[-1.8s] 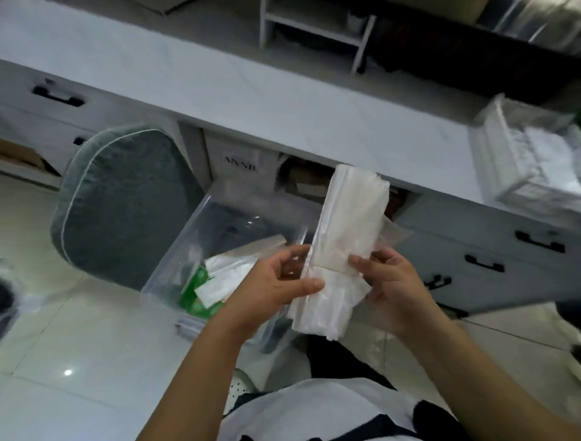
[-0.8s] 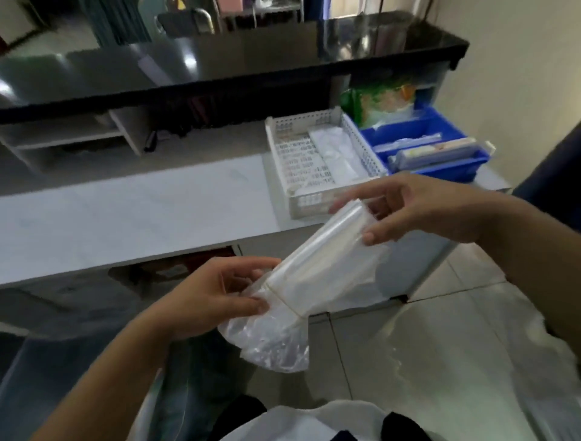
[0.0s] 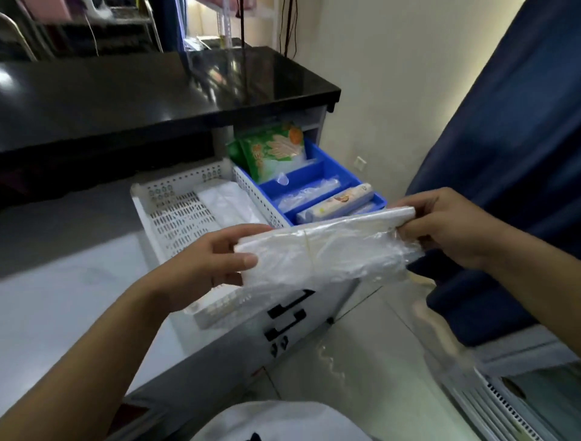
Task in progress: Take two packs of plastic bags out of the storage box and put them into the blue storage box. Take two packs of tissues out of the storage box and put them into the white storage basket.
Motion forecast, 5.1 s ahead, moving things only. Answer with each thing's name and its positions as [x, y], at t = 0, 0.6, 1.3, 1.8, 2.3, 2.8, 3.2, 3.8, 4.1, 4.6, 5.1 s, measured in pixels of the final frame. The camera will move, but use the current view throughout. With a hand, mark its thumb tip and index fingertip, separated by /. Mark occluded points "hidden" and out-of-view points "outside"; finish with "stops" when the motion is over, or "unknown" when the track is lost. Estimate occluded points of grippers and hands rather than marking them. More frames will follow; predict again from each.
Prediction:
bundle of clear plastic bags: [325, 253] [318, 196] [300, 169] [299, 183] [298, 183] [305, 180] [306, 180] [302, 184] stops
left hand: [266, 267]/[278, 237] [276, 197]/[281, 181] [296, 174]/[288, 148] [283, 189]/[284, 180] [283, 183]/[285, 174] [300, 180]/[291, 173] [299, 182]/[288, 173] [258, 226]/[226, 205] outside outside unknown
right hand: [397, 239]/[377, 221] [368, 192]/[350, 182] [312, 151]/[302, 153] [313, 174]/[308, 174] [314, 167]/[303, 168] [318, 172]/[312, 171] [322, 175]/[313, 163] [288, 208]/[273, 186] outside outside outside

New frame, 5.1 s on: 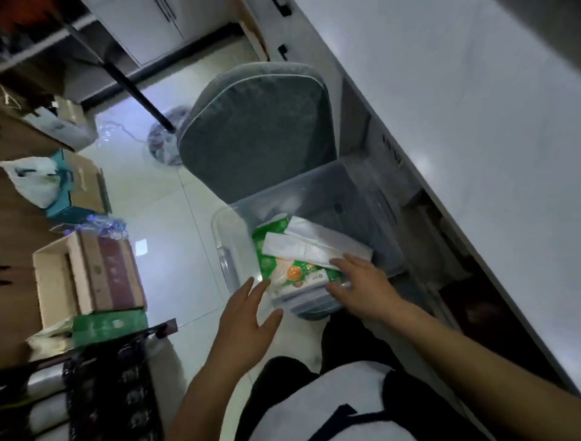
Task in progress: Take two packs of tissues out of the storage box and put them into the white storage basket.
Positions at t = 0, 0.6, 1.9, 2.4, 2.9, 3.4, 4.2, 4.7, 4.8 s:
folded white bundle with rubber band: [329, 239] [329, 239] [330, 235] [305, 278] [343, 418] outside hidden outside outside
left hand: [279, 307]/[266, 274] [285, 247]/[295, 230] [322, 233]/[324, 232] [285, 276]/[301, 270] [305, 414]/[339, 397] outside unknown
right hand: [325, 287]/[331, 261] [314, 269]/[335, 258] [293, 310]/[328, 280] [292, 306]/[332, 301] [328, 440]/[358, 423] outside unknown

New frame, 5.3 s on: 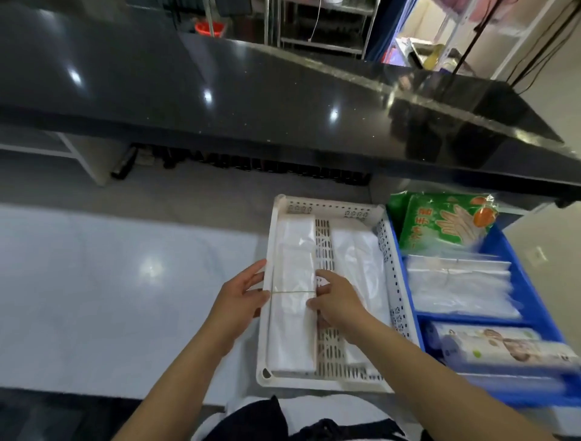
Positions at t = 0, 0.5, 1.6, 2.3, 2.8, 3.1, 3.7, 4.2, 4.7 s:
folded white bundle with rubber band: [294, 291] [293, 289] [290, 279] stops
left hand: [267, 293]/[269, 259] [266, 292]/[267, 260] [310, 386]/[258, 338] outside outside outside outside outside outside
right hand: [311, 304]/[303, 281] [282, 304]/[290, 268] [310, 400]/[298, 335] outside outside outside outside outside outside

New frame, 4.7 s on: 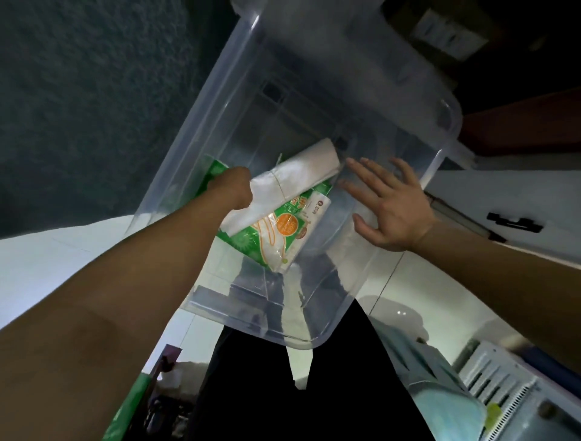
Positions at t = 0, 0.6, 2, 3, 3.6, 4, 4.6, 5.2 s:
folded white bundle with rubber band: [281, 185] [283, 235] outside outside outside outside outside outside
left hand: [244, 200]/[245, 184] [281, 270]/[270, 237] outside unknown
right hand: [352, 213]/[346, 180] [354, 211]/[373, 170] outside unknown

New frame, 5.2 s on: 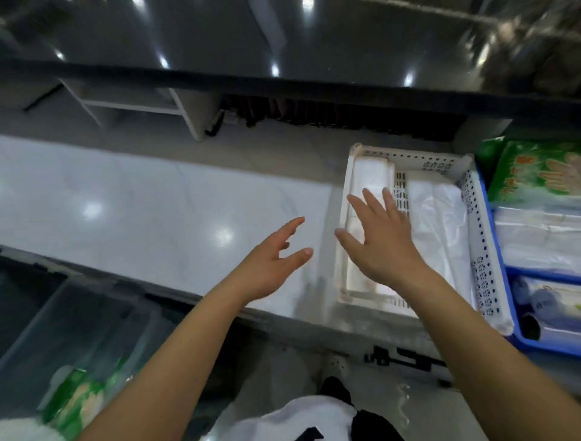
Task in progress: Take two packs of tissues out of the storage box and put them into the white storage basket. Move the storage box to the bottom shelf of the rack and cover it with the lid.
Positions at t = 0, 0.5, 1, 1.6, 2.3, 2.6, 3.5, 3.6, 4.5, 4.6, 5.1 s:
clear plastic storage box: [77, 359] [77, 359] [77, 359] [88, 381] [69, 419] outside outside outside outside outside outside
left hand: [316, 243]/[308, 213] outside outside outside outside outside outside outside outside outside outside
right hand: [338, 225]/[351, 192] outside/[60, 402] [52, 403]/[68, 359] [94, 310]/[105, 283] [80, 321]/[98, 345] [101, 389]/[119, 423] outside outside unknown

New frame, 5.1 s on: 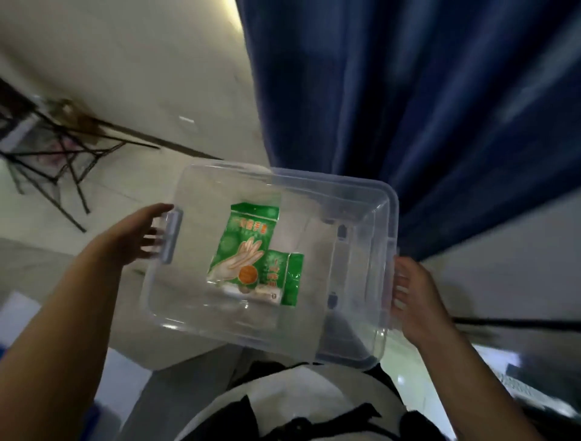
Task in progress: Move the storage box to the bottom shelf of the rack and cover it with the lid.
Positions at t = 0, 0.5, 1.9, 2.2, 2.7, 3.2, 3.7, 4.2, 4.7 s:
clear plastic storage box: [275, 262] [175, 170] outside outside outside outside outside outside outside
left hand: [171, 210]/[173, 222] [61, 185]/[66, 198] outside outside outside outside outside outside outside
right hand: [387, 256]/[378, 264] [247, 108]/[245, 116] outside outside outside outside outside outside outside

